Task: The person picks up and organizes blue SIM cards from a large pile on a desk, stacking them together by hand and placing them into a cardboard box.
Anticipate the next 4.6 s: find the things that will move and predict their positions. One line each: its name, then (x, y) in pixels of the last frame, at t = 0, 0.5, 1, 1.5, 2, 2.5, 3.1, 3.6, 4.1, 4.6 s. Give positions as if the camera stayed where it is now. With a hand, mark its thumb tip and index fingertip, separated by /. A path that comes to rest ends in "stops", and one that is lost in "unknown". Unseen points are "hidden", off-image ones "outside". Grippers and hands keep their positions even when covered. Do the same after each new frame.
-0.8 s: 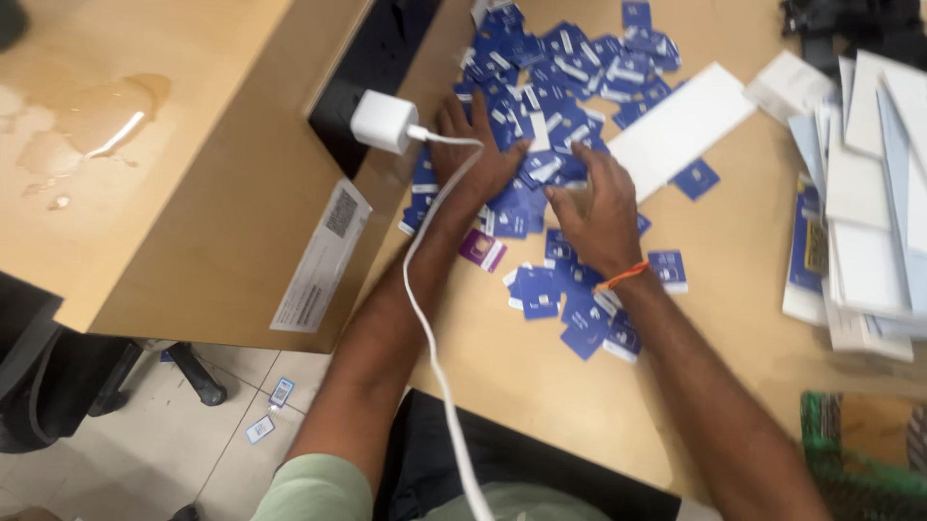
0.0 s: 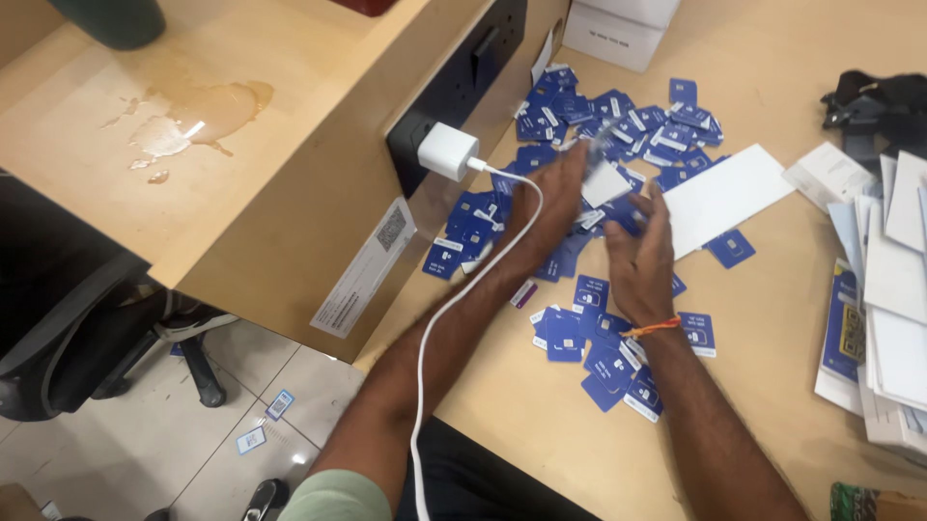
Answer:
stack of blue SIM cards: (620, 207) (628, 212) (621, 212) (617, 215) (625, 242) (614, 239) (609, 227) (594, 243) stops
left hand: (578, 171)/(580, 143) (628, 214)/(612, 225) (622, 214)/(607, 224) (622, 213)/(603, 198) (631, 223)/(609, 187) (608, 198)/(598, 181) (612, 206)/(593, 190) (590, 204)/(603, 212) (612, 219)/(634, 212) (596, 209)/(629, 206)
right hand: (612, 225)/(657, 183) (634, 231)/(653, 194) (628, 230)/(650, 197) (625, 234)/(633, 218) (659, 218)/(651, 222) (632, 235)/(612, 231) (609, 244)/(616, 240) (590, 260)/(602, 233) (572, 271)/(652, 187) (578, 266)/(652, 194)

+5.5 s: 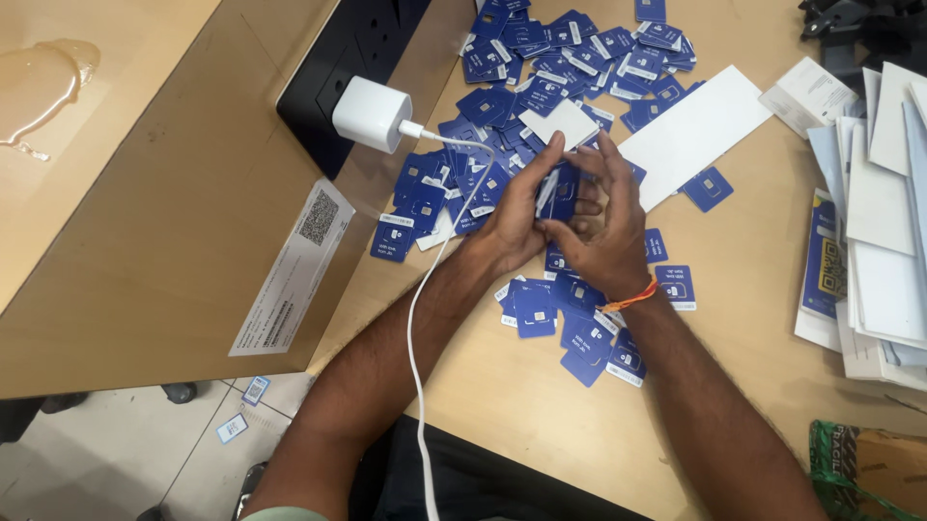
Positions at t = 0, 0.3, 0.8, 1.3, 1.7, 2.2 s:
left hand: (551, 139)/(595, 168) (547, 136)/(590, 169) (549, 137)/(594, 173) (560, 153)/(594, 178) (551, 141)/(583, 177) (560, 158)/(589, 142)
right hand: (536, 228)/(613, 131) (530, 239)/(614, 136) (531, 246)/(593, 146) (556, 212)/(582, 167) (540, 236)/(584, 156) (541, 222)/(588, 164)

